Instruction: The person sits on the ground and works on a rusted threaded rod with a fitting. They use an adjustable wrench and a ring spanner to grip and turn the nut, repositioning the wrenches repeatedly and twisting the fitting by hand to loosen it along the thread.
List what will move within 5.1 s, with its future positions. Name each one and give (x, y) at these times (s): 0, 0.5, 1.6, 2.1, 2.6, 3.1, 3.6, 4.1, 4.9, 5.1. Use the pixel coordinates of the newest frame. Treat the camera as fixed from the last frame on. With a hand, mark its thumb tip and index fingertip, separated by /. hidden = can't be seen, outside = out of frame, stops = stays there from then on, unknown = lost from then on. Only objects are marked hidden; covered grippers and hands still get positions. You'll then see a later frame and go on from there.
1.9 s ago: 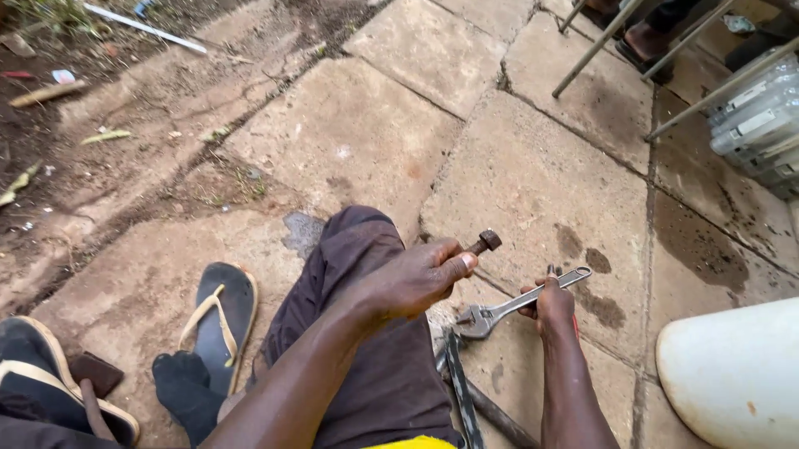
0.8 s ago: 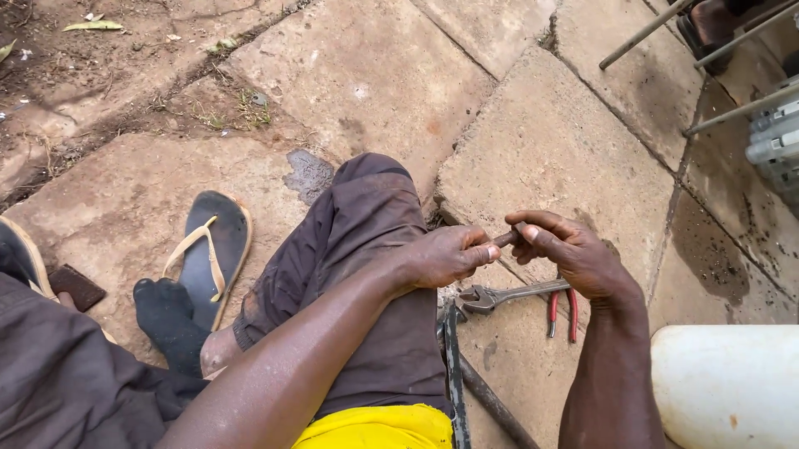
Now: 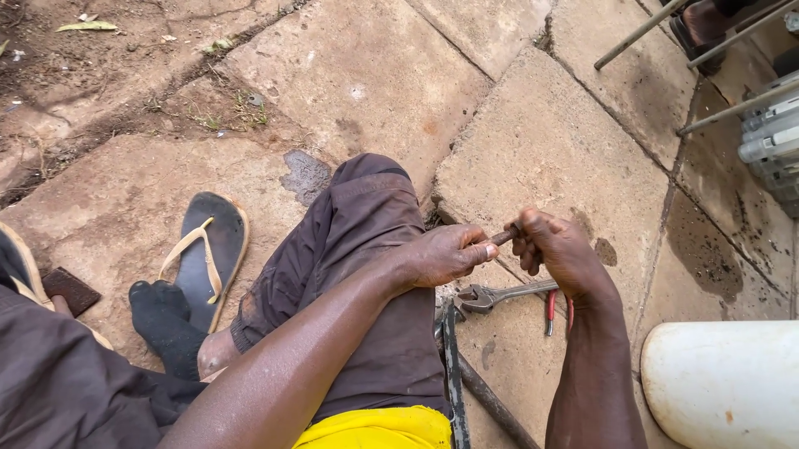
rusty hex nut: (516, 229) (546, 224) (522, 232) (531, 230) (519, 233) (546, 217) (513, 230) stops
right hand: (530, 213)/(515, 235) (556, 237)/(558, 209) (534, 243)/(528, 216) (551, 232)/(527, 215) (511, 234)/(518, 226) (551, 226)/(552, 206) (522, 241)/(517, 216) (522, 240)/(516, 216) (518, 212)/(512, 247) (523, 218)/(508, 203)

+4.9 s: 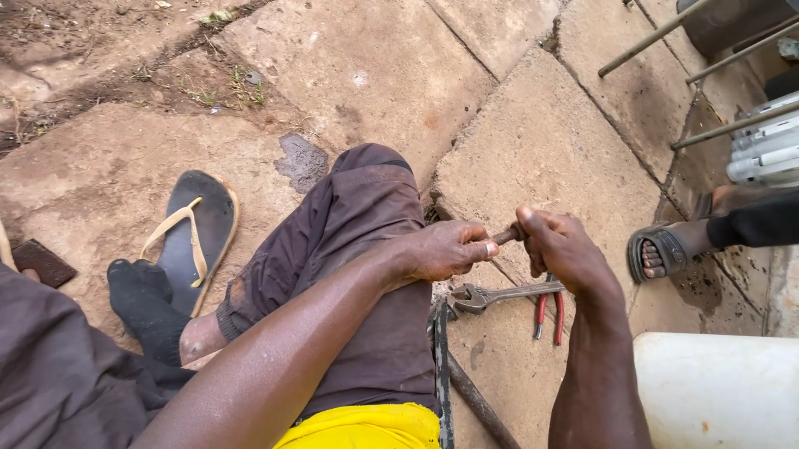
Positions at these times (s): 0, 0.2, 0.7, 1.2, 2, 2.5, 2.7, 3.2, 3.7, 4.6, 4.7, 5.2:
adjustable wrench: (506, 294) (506, 294) (506, 294) (506, 294) (506, 294) (506, 294) (506, 294) (507, 287) (660, 309) (610, 323) (599, 330) (637, 339)
right hand: (524, 211)/(516, 246) (531, 217)/(514, 202) (522, 205)/(508, 224) (525, 226)/(509, 203) (519, 197)/(503, 216) (521, 228)/(505, 217) (542, 224)/(521, 219) (526, 274)/(535, 276) outside/(697, 312) (702, 388)/(608, 333) (679, 374)/(597, 348) (683, 321)/(616, 331)

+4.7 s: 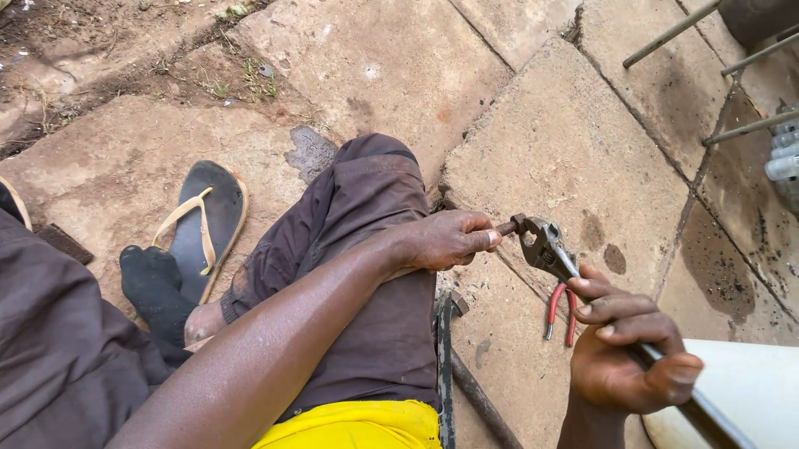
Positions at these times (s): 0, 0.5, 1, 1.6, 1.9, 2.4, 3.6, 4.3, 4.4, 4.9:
adjustable wrench: (612, 318) (650, 326) (651, 279) (569, 163) (549, 110) (515, 120) (545, 297) (654, 141) (686, 180) (634, 131)
rusty threaded rod: (504, 229) (506, 230) (505, 228) (503, 235) (503, 236) (493, 241) (494, 235) (515, 238) (519, 237) (507, 232)
rusty hex nut: (519, 224) (522, 227) (518, 224) (510, 230) (512, 230) (506, 236) (507, 234) (538, 233) (538, 233) (523, 222)
left hand: (498, 240)/(489, 253) (500, 238)/(489, 253) (497, 236)/(485, 251) (497, 243)/(487, 252) (499, 240)/(487, 248) (491, 241)/(479, 245) (493, 245)/(471, 251) (513, 252)/(487, 264) (513, 251)/(496, 262) (506, 241)/(483, 246)
right hand: (695, 367)/(610, 340) (700, 311)/(630, 322) (674, 240)/(639, 273) (642, 127)/(589, 156) (578, 75)/(548, 120) (509, 71)/(498, 116) (574, 298)/(563, 285) outside/(728, 111) outside/(764, 167) (629, 134)/(592, 155)

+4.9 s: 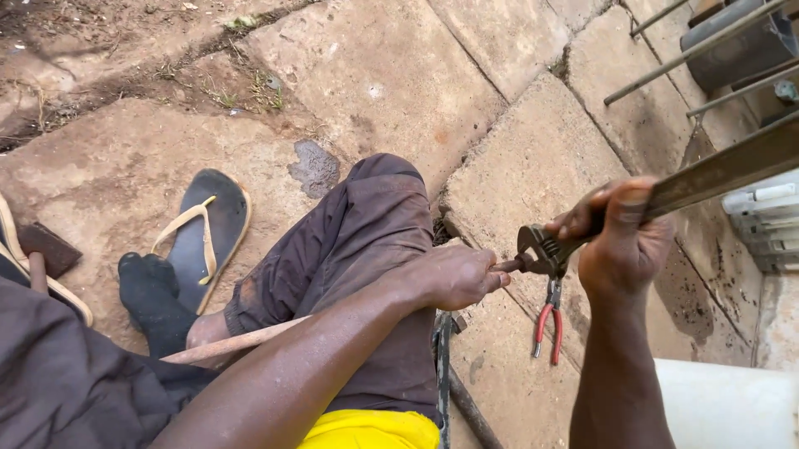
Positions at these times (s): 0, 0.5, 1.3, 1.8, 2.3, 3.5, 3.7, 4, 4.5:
adjustable wrench: (649, 202) (607, 356) (562, 184) (638, 153) (654, 286) (686, 216) (675, 303) (683, 335) (656, 267)
rusty threaded rod: (506, 267) (498, 264) (513, 271) (507, 263) (511, 261) (527, 273) (522, 284) (515, 285) (524, 290)
rusty hex nut: (526, 262) (515, 263) (532, 266) (526, 258) (529, 258) (553, 272) (545, 280) (539, 282) (546, 284)
left hand: (506, 276)/(482, 278) (498, 272)/(477, 282) (513, 286)/(486, 292) (502, 274)/(483, 279) (504, 274)/(481, 279) (521, 288)/(493, 299) (515, 297)/(491, 309) (508, 298)/(484, 305) (516, 305)/(492, 313)
right hand: (633, 192)/(596, 206) (603, 345)/(605, 338) (587, 154)/(562, 158) (620, 127)/(609, 117) (681, 266)/(660, 266) (637, 220)/(629, 191) (706, 292)/(728, 281) (775, 362)/(680, 342) (788, 246)/(714, 245)

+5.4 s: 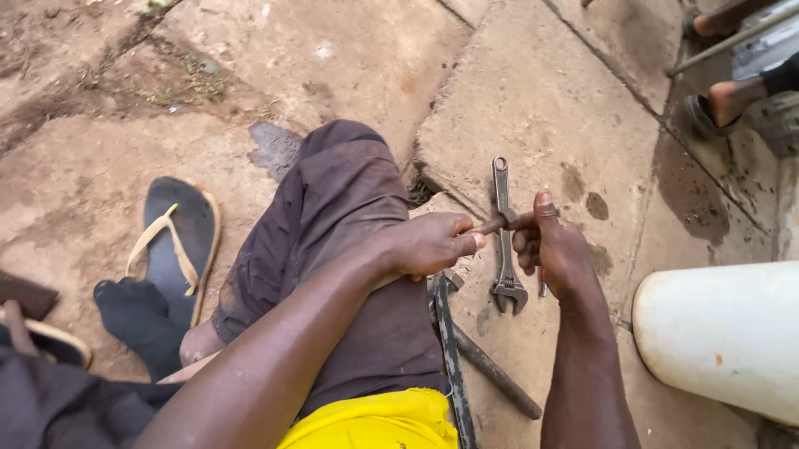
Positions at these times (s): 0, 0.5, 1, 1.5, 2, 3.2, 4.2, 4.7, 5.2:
rusty threaded rod: (486, 228) (494, 229) (495, 228) (500, 228) (497, 228) (510, 220) (492, 229) (488, 225) (488, 223)
rusty hex nut: (506, 220) (516, 220) (517, 218) (531, 215) (541, 218) hidden (528, 219) (514, 217) (511, 213)
left hand: (477, 241)/(463, 250) (483, 243)/(472, 257) (485, 238)/(474, 251) (485, 242)/(477, 256) (486, 240)/(475, 253) (500, 245)/(495, 245) (486, 250)/(481, 244) (475, 232)/(475, 233) (476, 231)/(477, 230)
right hand: (550, 192)/(514, 227) (545, 221)/(530, 191) (544, 201)/(512, 203) (542, 213)/(540, 198) (559, 218)/(553, 194) (312, 157)/(306, 166) (543, 208)/(535, 201) (528, 226)/(519, 198) (524, 216)/(507, 197)

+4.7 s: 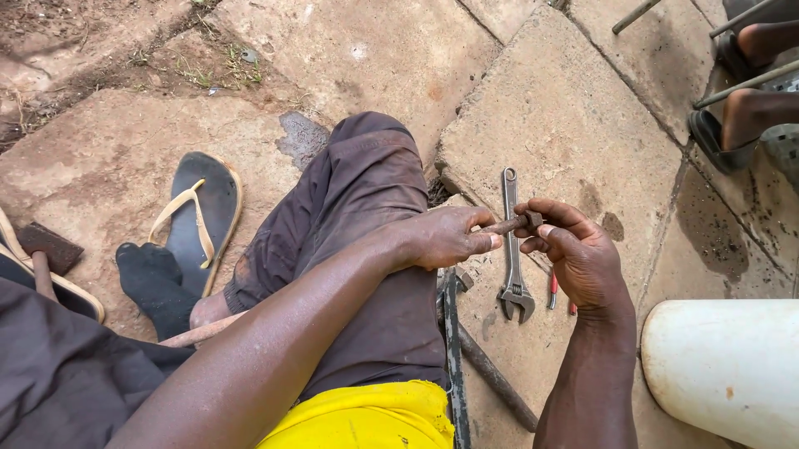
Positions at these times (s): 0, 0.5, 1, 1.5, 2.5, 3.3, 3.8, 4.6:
right hand: (544, 230)/(536, 202) (540, 220)/(525, 201) (545, 212)/(530, 194) (530, 200)/(511, 208) (532, 196)/(510, 212) (526, 214)/(516, 189) (521, 192)/(511, 187) (538, 231)/(528, 213)

